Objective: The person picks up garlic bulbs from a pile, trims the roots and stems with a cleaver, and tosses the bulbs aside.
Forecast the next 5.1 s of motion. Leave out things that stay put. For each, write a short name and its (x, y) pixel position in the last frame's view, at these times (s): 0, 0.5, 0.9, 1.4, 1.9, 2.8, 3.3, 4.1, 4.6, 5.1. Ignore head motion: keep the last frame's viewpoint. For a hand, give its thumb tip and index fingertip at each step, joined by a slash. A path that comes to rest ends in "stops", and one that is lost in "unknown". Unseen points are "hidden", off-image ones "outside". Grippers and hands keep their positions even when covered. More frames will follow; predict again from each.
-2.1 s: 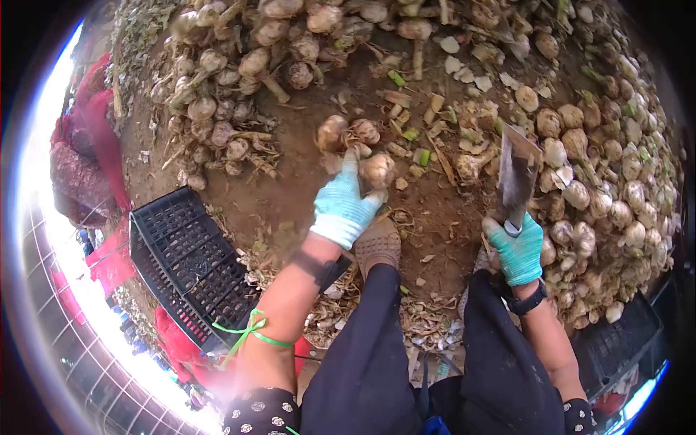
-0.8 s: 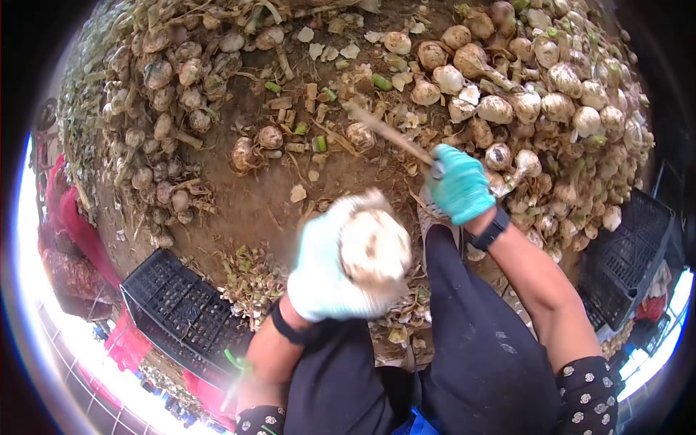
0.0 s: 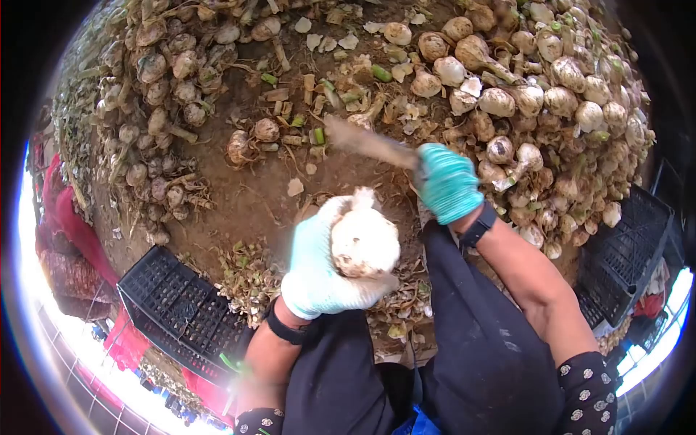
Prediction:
steel cleaver: (373, 145) (395, 111) (425, 152) (402, 83) (310, 182) (423, 82) (362, 109) (409, 101) (352, 132) (418, 137)
large garlic bulb with green stem: (364, 241) (342, 205) (296, 203) hidden hidden hidden hidden hidden hidden hidden
brownish garlic bulb: (239, 147) (239, 147) (239, 147) (265, 147) (308, 149) (347, 195) (334, 210) hidden hidden hidden
small garlic bulb: (266, 130) (266, 130) (266, 130) (266, 130) (266, 130) (266, 130) (266, 130) (283, 124) (325, 161) hidden
left hand: (388, 265)/(362, 198) (306, 191)/(302, 162) (315, 214)/(297, 171) (237, 135)/(226, 162) (301, 161)/(295, 133) (387, 236)/(347, 156) (337, 185)/(340, 166) (272, 139)/(278, 109) (319, 182)/(331, 149) (151, 344)/(144, 346)
right hand: (418, 172)/(420, 168) (368, 213)/(372, 187) (413, 158)/(419, 148) (391, 141)/(400, 137) (381, 184)/(379, 164) (409, 147)/(420, 144) (370, 193)/(375, 160) (408, 149)/(423, 140) (379, 191)/(392, 170) (413, 193)/(421, 184)

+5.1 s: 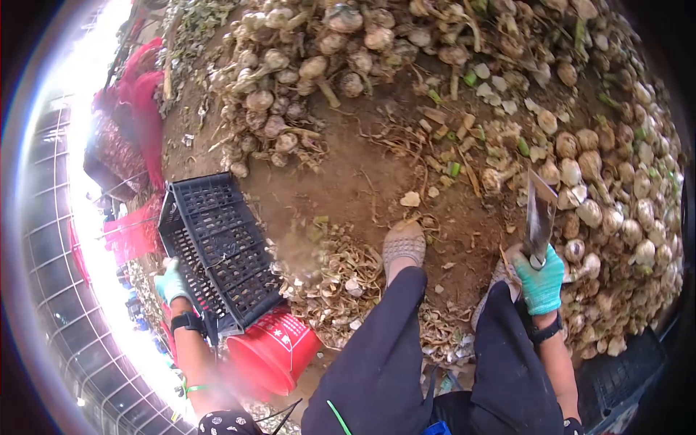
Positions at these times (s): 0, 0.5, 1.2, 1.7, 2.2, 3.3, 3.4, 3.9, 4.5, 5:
steel cleaver: (539, 215) (522, 198) (510, 198) (464, 255) (570, 189) (548, 191) (537, 188) (455, 234) (517, 189) (531, 197)
round garlic bulb: hidden hidden (480, 184) (487, 222) (495, 234) hidden hidden hidden hidden hidden
pinkish garlic bulb with dry stem: hidden hidden (424, 182) (424, 182) (424, 182) (424, 182) (419, 185) (459, 208) (498, 306) (468, 261)
left hand: (175, 256)/(165, 254) (302, 126)/(262, 142) (462, 205)/(474, 184) (468, 218)/(484, 199) (510, 271)/(501, 212) (429, 196)/(405, 157) (425, 199)/(396, 166) (440, 228)/(448, 211) (499, 236)/(513, 247) (461, 232)/(465, 211)
right hand: (517, 254)/(524, 250) (502, 234)/(514, 236) (513, 239)/(522, 233) (515, 269)/(522, 248) (531, 233)/(534, 231) (525, 228)/(531, 225) (518, 228)/(525, 224) (498, 261)/(502, 242) (524, 227)/(529, 226) (497, 278)/(503, 243)

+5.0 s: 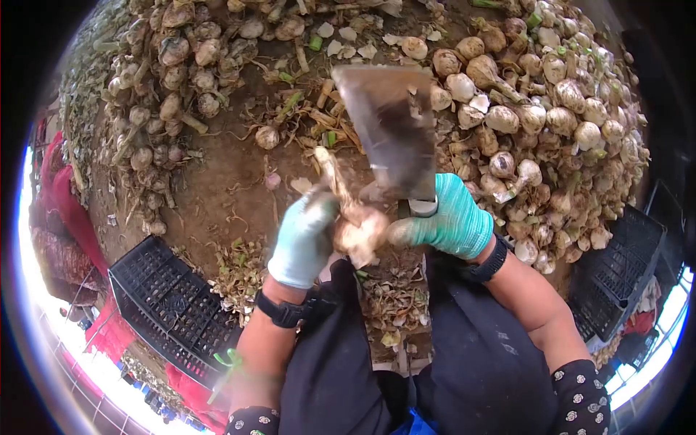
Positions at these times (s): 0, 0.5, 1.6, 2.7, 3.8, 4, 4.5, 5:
steel cleaver: (391, 130) (442, 117) (389, 132) (428, 95) (441, 127) (433, 120) (335, 119) (622, 69)
pinkish garlic bulb with dry stem: (360, 229) (368, 201) hidden hidden hidden hidden hidden hidden
small garlic bulb with green stem: (268, 137) (268, 137) (357, 162) (353, 185) hidden hidden hidden hidden
garlic bulb with pale stem: (372, 132) (372, 132) (372, 132) (372, 132) (372, 132) (372, 132) (460, 105) (573, 86)
left hand: (332, 204)/(340, 178) (358, 182)/(340, 142) (357, 182)/(360, 164) (390, 208)/(356, 155) (290, 170)/(272, 137) (289, 179)/(275, 154) (140, 247)/(126, 227) (251, 119)/(220, 114)
right hand: (387, 238)/(383, 195) (432, 167)/(440, 160) (383, 206)/(385, 188) (403, 163)/(410, 162) (432, 173)/(440, 168) (426, 166)/(438, 160) (368, 146)/(383, 132) (576, 89)/(585, 86)

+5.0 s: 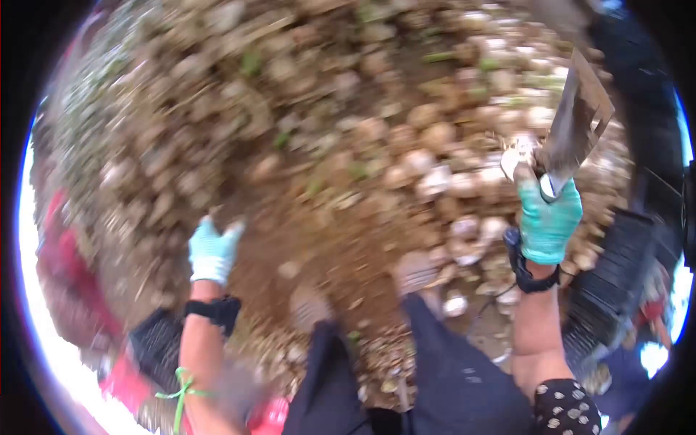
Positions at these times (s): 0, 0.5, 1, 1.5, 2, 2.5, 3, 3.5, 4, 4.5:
steel cleaver: (575, 122) (508, 110) (347, 281) (334, 304) (381, 203) (348, 236) (410, 196) (456, 198) (482, 241) (531, 323)
garlic bulb with brown roots: (264, 167) (281, 178) (366, 247) (356, 266) (360, 272) (334, 279) (387, 230) hidden hidden hidden
left hand: (237, 224)/(211, 217) (296, 190)/(275, 162) (365, 257)/(360, 225) (344, 260)/(352, 242) (384, 293)/(355, 240) (339, 269)/(341, 255) (361, 236)/(358, 204) (323, 211)/(317, 173) (284, 366)/(257, 344) (217, 407)/(210, 394)
right hand: (520, 163)/(532, 154) (495, 174)/(502, 173) (410, 275)/(411, 268) (396, 291)/(395, 283) (373, 274)/(380, 267) (371, 276)/(377, 252) (398, 247)/(407, 240) (429, 243)/(433, 244) (449, 281)/(454, 277) (505, 358)/(508, 357)

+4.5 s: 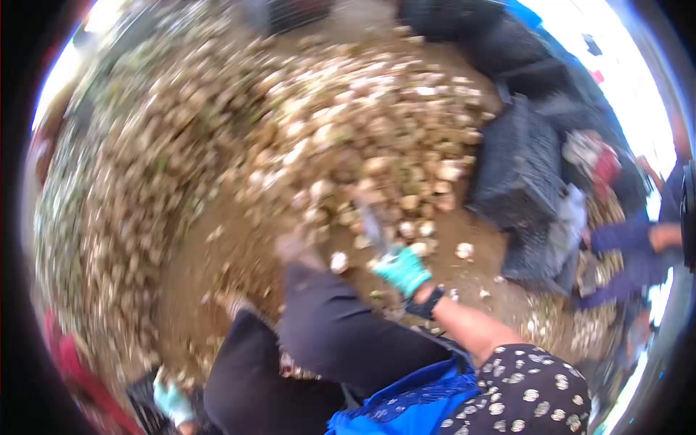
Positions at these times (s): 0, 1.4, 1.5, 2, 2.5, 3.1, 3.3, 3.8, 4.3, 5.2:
steel cleaver: (372, 226) (407, 207) (400, 193) (361, 189) (436, 226) (302, 87) (202, 30) (195, 124) (185, 151) (170, 210)
left hand: (170, 376)/(165, 365) (360, 350)/(365, 359) (333, 332)/(340, 353) (291, 343)/(295, 344) (105, 387)/(105, 384) (93, 386)/(83, 374) (104, 319)/(94, 312) (160, 161)/(149, 138) (160, 190)/(157, 175) (175, 228)/(180, 223)
right hand: (379, 268)/(380, 266) (403, 295)/(408, 300) (401, 289)/(406, 295) (348, 254)/(352, 260) (380, 265)/(378, 267) (273, 168)/(280, 164) (189, 103)/(194, 98) (190, 149)/(195, 144) (186, 177)/(191, 173) (184, 224)/(188, 216)

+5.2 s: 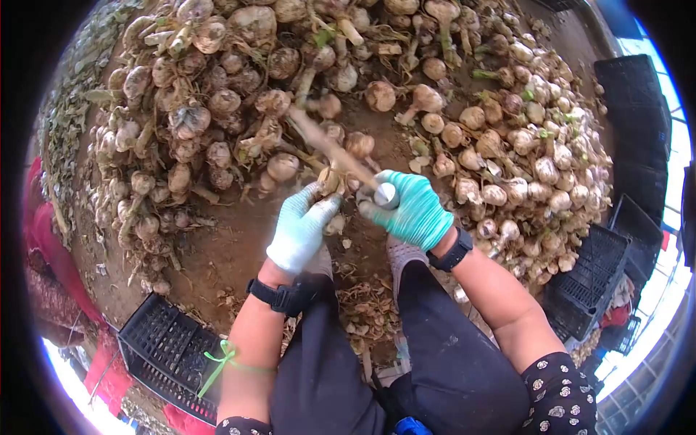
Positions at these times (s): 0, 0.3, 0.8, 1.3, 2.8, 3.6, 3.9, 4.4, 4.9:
steel cleaver: (332, 150) (348, 206) (342, 197) (427, 153) (433, 213) (429, 209) (331, 223) (325, 262) (392, 159)
small pale garlic bulb with dry stem: (329, 190) (348, 216) (340, 251) (358, 219) (360, 229) hidden hidden hidden hidden
dirt-streaked garlic bulb: (273, 103) (273, 103) (273, 103) (273, 103) (273, 103) (296, 123) (344, 197) (346, 219) (368, 228)
left hand: (335, 197)/(340, 185) (348, 228)/(353, 212) (342, 218)/(358, 219) (331, 186)/(358, 188) (373, 245)/(357, 200) (297, 142)/(273, 110) (314, 218)/(318, 185) (334, 227)/(347, 216) (395, 254)/(372, 197)
right hand: (365, 208)/(371, 188) (387, 236)/(393, 221) (377, 237)/(380, 220) (392, 225)/(394, 198) (413, 222)/(421, 215) (406, 219)/(416, 203) (388, 246)/(396, 228) (381, 246)/(382, 237) (387, 236)/(382, 228)

